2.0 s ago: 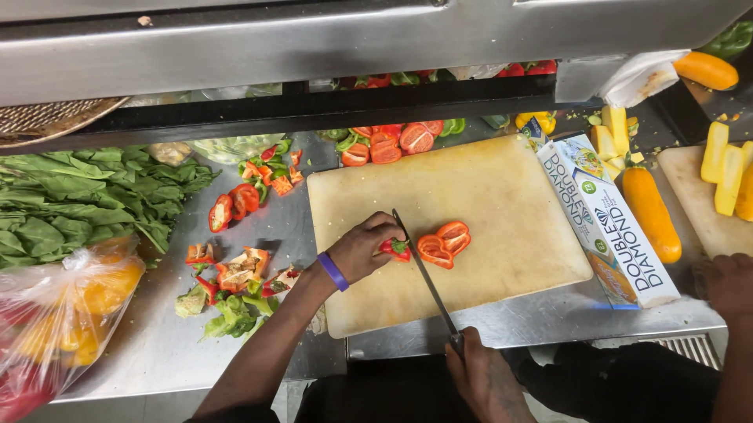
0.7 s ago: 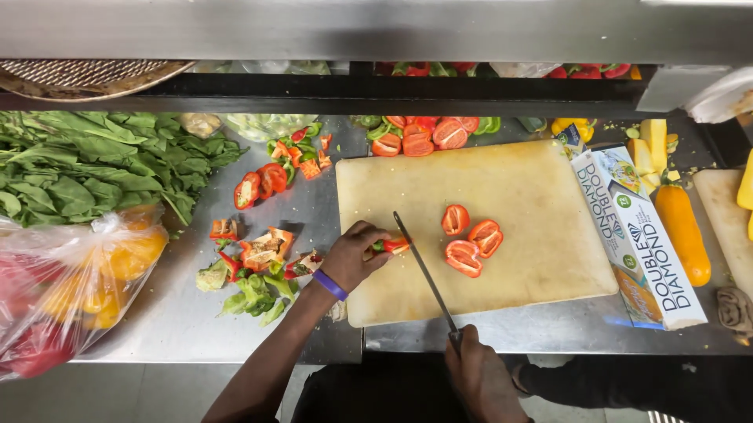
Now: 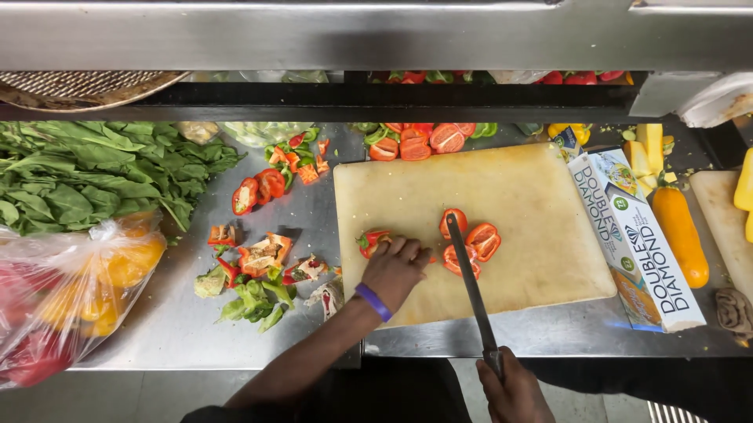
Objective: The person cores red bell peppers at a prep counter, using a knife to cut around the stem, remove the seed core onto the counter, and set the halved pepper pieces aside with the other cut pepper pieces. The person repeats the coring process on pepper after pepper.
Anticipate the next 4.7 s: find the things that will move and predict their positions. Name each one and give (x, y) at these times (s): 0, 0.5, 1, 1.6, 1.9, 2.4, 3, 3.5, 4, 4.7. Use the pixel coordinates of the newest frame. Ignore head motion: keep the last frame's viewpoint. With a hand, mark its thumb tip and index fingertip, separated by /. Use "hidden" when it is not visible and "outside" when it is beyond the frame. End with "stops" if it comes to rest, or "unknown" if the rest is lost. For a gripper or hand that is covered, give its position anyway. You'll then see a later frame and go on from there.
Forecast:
long black-handled knife: (475, 300) (466, 293) (450, 293) (441, 293) (445, 297) (443, 297) (426, 308) (425, 304) (450, 331) (433, 321)
red pepper core with green stem: (373, 242) (373, 242) (377, 242) (381, 243) (385, 269) (399, 285) (391, 277) (395, 276) (379, 268) (382, 267)
small red pepper chunk: (429, 256) (319, 186) (302, 193) stops
left hand: (423, 278)/(427, 254) (316, 192)/(316, 184) (373, 253)/(381, 231) (370, 253)/(362, 229) (373, 263)/(388, 256) (398, 285)/(399, 263) (386, 272)/(388, 261) (389, 273)/(390, 264) (372, 266)/(377, 255) (379, 275)/(379, 262)
right hand: (479, 365)/(485, 372) (469, 357)/(474, 362) (454, 352)/(459, 359) (448, 351)/(454, 359) (450, 352)/(458, 363) (449, 354)/(460, 365) (446, 372)/(458, 364) (452, 369)/(469, 364) (470, 403)/(481, 386) (453, 380)/(469, 359)

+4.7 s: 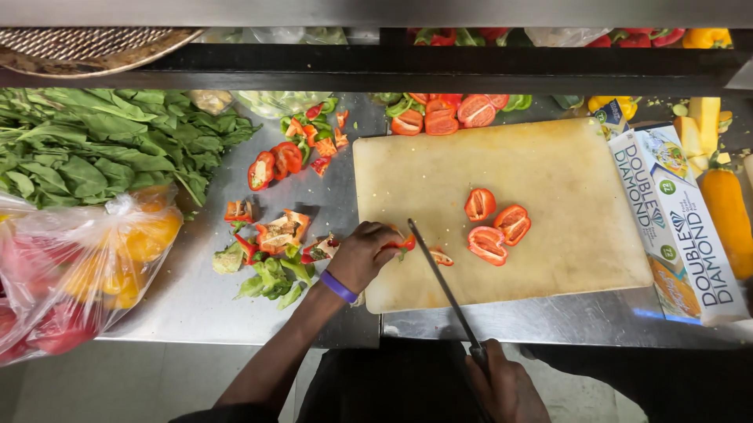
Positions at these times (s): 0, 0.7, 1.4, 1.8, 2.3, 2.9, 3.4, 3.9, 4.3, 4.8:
long black-handled knife: (452, 301) (446, 309) (459, 301) (426, 279) (452, 287) (492, 288) (441, 293) (480, 291) (490, 274) (486, 264)
red pepper core with green stem: (400, 244) (397, 243) (383, 222) (381, 227) (370, 230) (357, 234) stops
thin red pepper sliver: (440, 257) (440, 257) (440, 257) (440, 257) (440, 257) (448, 242) (413, 244) (420, 249) (419, 231) hidden
small red pepper bit: hidden hidden hidden hidden (390, 222) (390, 222) (390, 222) (390, 222) (368, 186) (342, 141)
left hand: (397, 253)/(397, 241) (395, 249)/(394, 239) (383, 232)/(377, 218) (387, 240)/(384, 227) (377, 237)/(370, 217) (440, 252)/(437, 248) (404, 263)/(400, 257) (390, 265)/(391, 262) (411, 239)/(416, 231) (332, 153)/(339, 148)
right hand: (471, 362)/(489, 341) (469, 367)/(481, 359) (481, 369)/(492, 348) (450, 337)/(467, 323) (472, 353)/(484, 344) (493, 357)/(507, 349) (477, 364)/(487, 348) (492, 362)/(506, 350) (493, 339)/(503, 338) (487, 325)/(496, 322)

